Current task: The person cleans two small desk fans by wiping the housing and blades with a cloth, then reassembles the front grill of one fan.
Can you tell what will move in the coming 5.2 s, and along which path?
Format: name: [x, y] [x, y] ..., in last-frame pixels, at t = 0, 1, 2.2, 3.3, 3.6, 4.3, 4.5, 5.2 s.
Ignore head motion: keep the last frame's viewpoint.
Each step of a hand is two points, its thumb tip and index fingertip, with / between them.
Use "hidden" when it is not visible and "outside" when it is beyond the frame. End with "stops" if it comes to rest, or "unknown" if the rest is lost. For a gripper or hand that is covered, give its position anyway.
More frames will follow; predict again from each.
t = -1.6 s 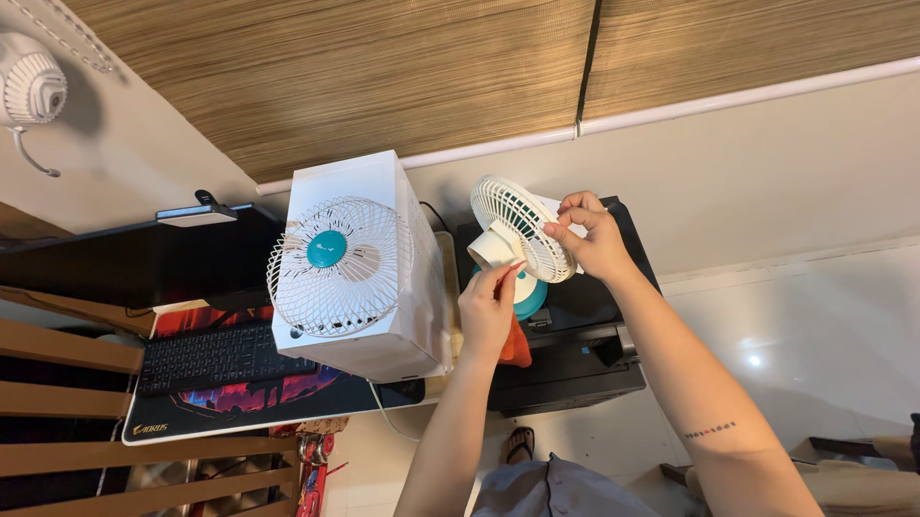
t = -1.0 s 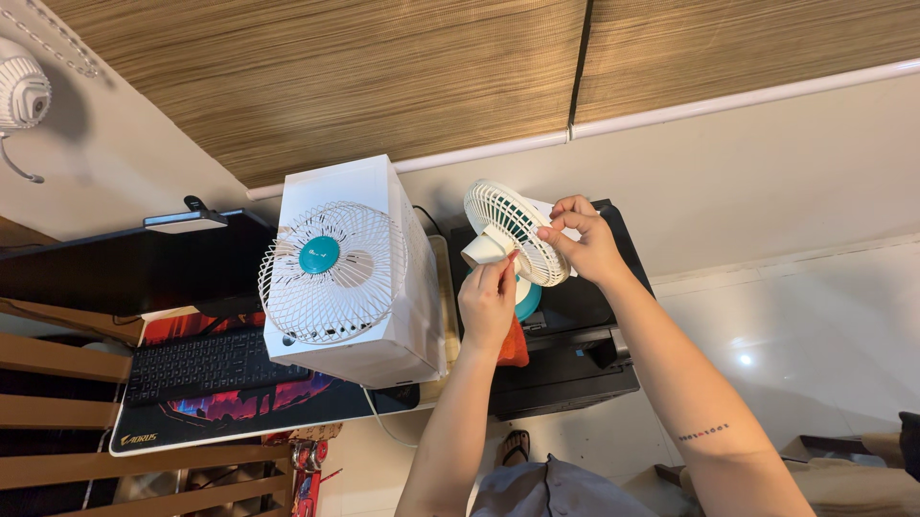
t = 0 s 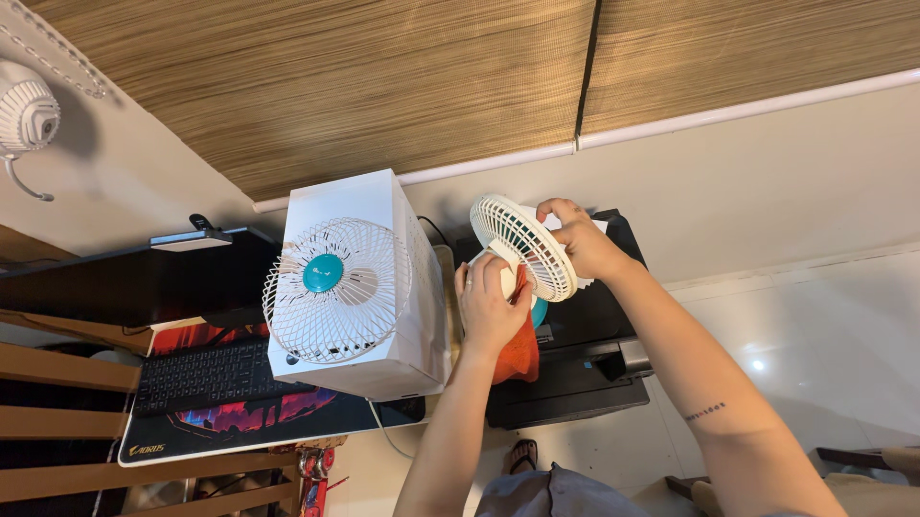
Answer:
white and teal desk fan: [517, 256] [518, 255] [524, 264] [516, 249] [493, 254] [500, 265] stops
orange cloth: [520, 349] [536, 334] [526, 347] [527, 340] [524, 347] [553, 343] [563, 353] [571, 359]
left hand: [527, 280]/[504, 261] [528, 273]/[518, 274] [516, 280]/[508, 278] [519, 289]/[511, 293] [516, 310]/[508, 315] [541, 315]/[538, 319] [559, 324]/[553, 327] [532, 306]/[529, 310]
right hand: [541, 269]/[535, 254] [551, 258]/[545, 247] [543, 277]/[537, 256] [544, 258]/[554, 235] [530, 245]/[540, 220] [566, 322]/[551, 311] [571, 309]/[561, 299] [590, 361]/[592, 355]

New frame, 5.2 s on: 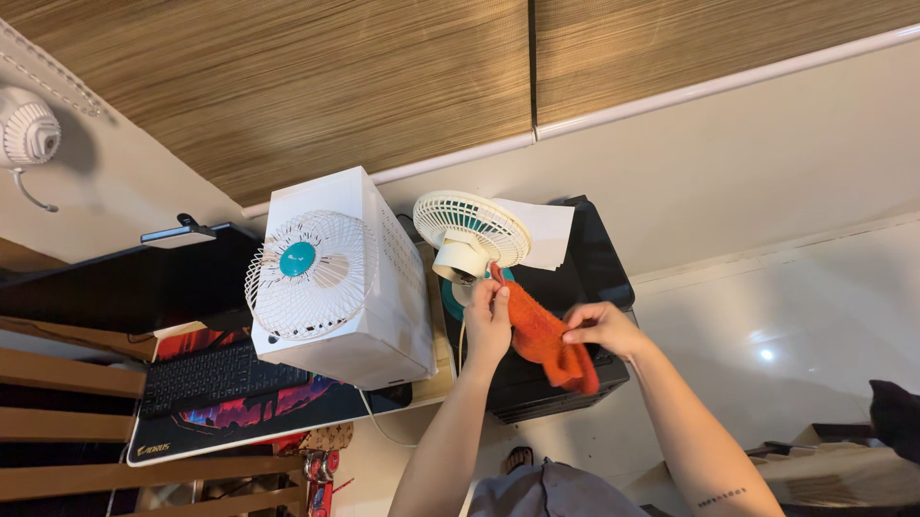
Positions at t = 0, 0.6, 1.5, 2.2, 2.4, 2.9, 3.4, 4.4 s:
white and teal desk fan: [466, 251] [471, 259] [476, 274] stops
orange cloth: [546, 335] [497, 257] [498, 253] [498, 242] [495, 254] [500, 267] [516, 243] [504, 248]
left hand: [505, 286]/[502, 290] [483, 196]/[466, 204] [476, 212]/[463, 225] stops
right hand: [566, 337]/[568, 331] [505, 237]/[501, 219] [499, 232]/[490, 223] [505, 235]/[497, 213] [497, 269]/[489, 252] [502, 278]/[493, 267] [526, 241]/[515, 229] [499, 260]/[499, 252]

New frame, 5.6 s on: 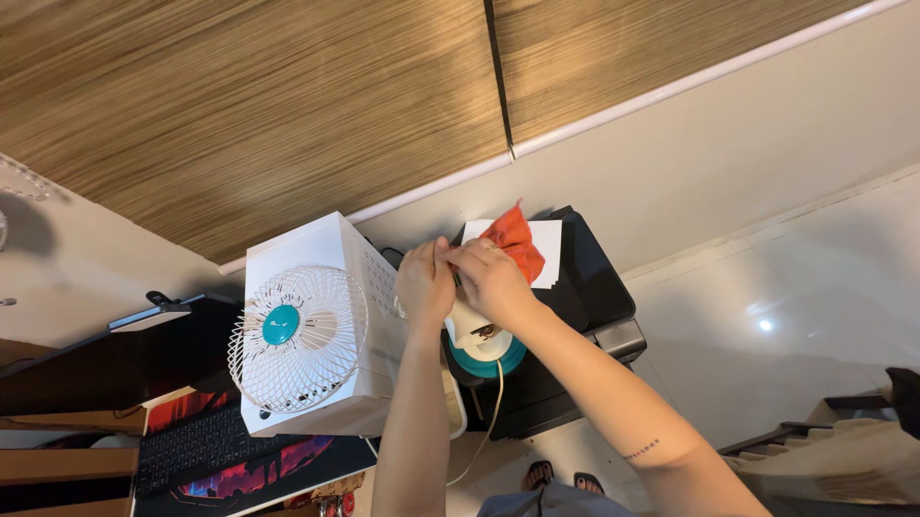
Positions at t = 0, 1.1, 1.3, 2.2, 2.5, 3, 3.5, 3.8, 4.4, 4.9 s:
white and teal desk fan: [469, 313] [477, 297] [464, 296] [468, 301] [471, 292] [471, 291] [475, 302] [489, 298] [486, 312] [485, 319]
orange cloth: [513, 244] [542, 294] [550, 304] [473, 276] [508, 298] [515, 280] [504, 287] [448, 340] [441, 336] [442, 373]
left hand: [442, 242]/[445, 252] [436, 238]/[444, 232] [553, 314]/[534, 296] [412, 278]/[414, 259] [415, 268]/[418, 260] [424, 274]/[427, 271] [436, 276]/[437, 276] [431, 288]/[437, 282] [424, 295]/[443, 293] [439, 303]/[450, 297]
right hand: [465, 269]/[444, 252] [542, 263]/[540, 256] [551, 272]/[551, 266] [494, 289]/[474, 270] [520, 302]/[508, 294] [505, 314]/[488, 304] [512, 300]/[509, 270] [456, 363]/[443, 345] [442, 365]/[433, 349] [455, 353]/[457, 343]

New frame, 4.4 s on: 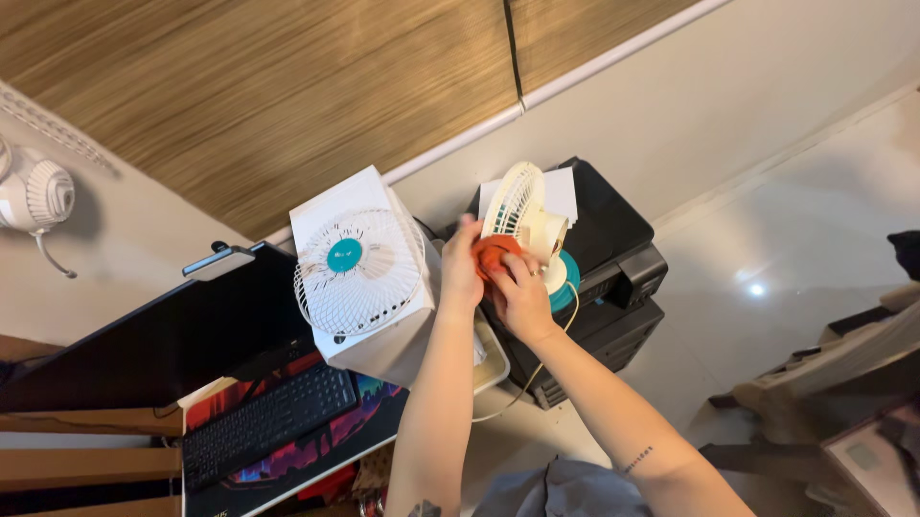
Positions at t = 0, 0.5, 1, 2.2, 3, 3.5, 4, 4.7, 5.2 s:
white and teal desk fan: [530, 230] [526, 242] [535, 197] [523, 242] [524, 236] [523, 235] [517, 236] stops
white fan grill with teal center: [352, 267] [352, 267] [352, 267] [252, 338] [370, 299] [446, 317] [544, 324] [574, 282] [527, 255]
orange cloth: [493, 256] [488, 310] [504, 247] [371, 258] stops
left hand: [470, 223]/[487, 220] [482, 234]/[490, 229] [399, 298]/[365, 281] [230, 417]/[154, 407] [330, 373]/[274, 342] [399, 390]/[351, 355] [491, 346]/[474, 309] [508, 301]/[494, 272] [470, 273]/[448, 256]
right hand: [497, 284]/[489, 265] [499, 288]/[499, 278] [509, 233]/[504, 218] [457, 186]/[477, 129] [543, 176]/[515, 143] [503, 199]/[475, 195] [535, 195]/[503, 184] [630, 222]/[620, 231] [592, 210]/[584, 214]

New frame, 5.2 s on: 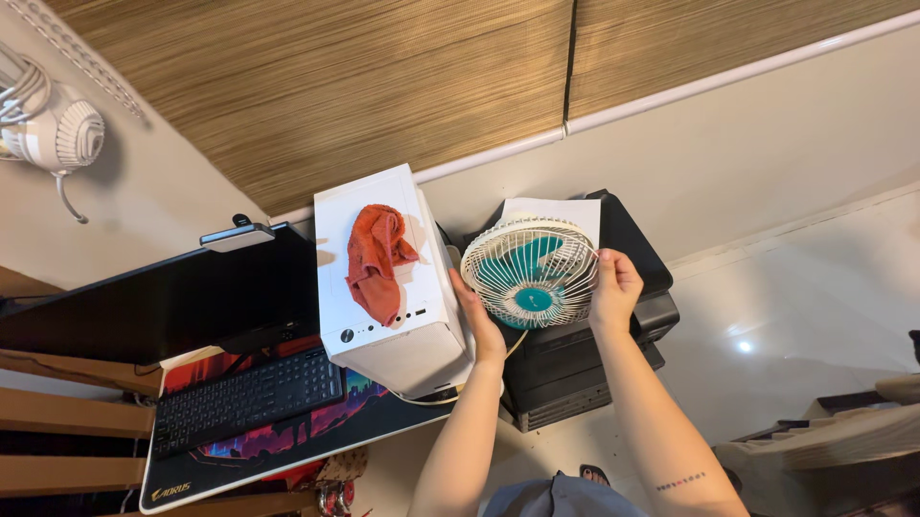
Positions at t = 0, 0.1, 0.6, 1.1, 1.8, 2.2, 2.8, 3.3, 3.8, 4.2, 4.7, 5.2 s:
white fan grill with teal center: [532, 284] [529, 282] [540, 294] [555, 303] [522, 285] [523, 282] [518, 277] [520, 271] [518, 269] [527, 263] [538, 262] [536, 258]
left hand: [472, 292]/[452, 268] [463, 289]/[453, 266] [492, 315]/[458, 291] [527, 325]/[492, 295] [497, 310]/[460, 286] [501, 303]/[461, 285] [499, 298]/[460, 285] [499, 292]/[461, 277] [503, 288]/[466, 275] [511, 297]/[475, 273] [514, 292]/[487, 275] [482, 272]/[491, 254]
right hand: [608, 253]/[598, 254] [597, 253]/[593, 256] [578, 251]/[583, 258] [571, 232]/[572, 236] [549, 298]/[576, 245] [548, 294]/[583, 245] [546, 292]/[580, 241] [555, 293]/[568, 223] [548, 305]/[578, 231] [549, 294]/[573, 243] [557, 295]/[582, 245] [549, 311]/[592, 267]

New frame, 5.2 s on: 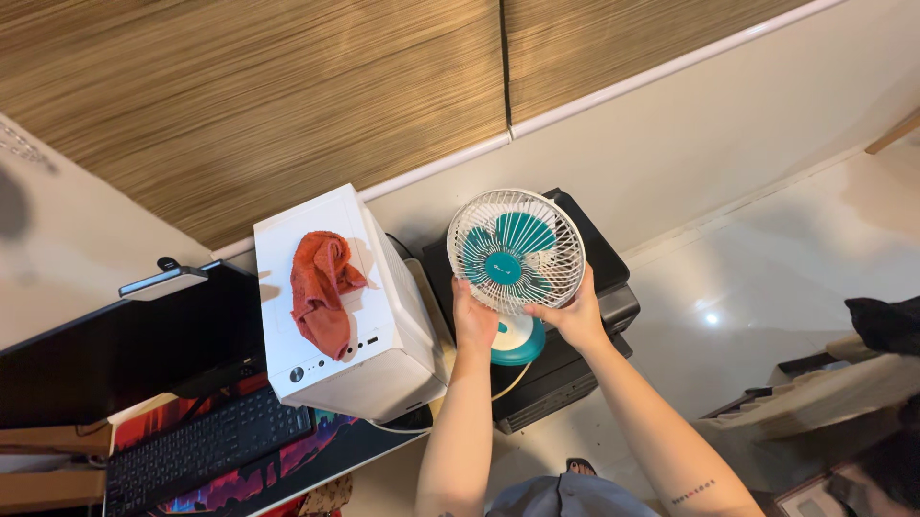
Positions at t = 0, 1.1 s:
white and teal desk fan: [516, 270] [398, 231]
white fan grill with teal center: [510, 257] [392, 196]
orange cloth: [323, 289] [331, 373]
left hand: [457, 277]/[465, 257] [312, 341]/[311, 341]
right hand: [529, 309]/[566, 259] [415, 298]/[516, 222]

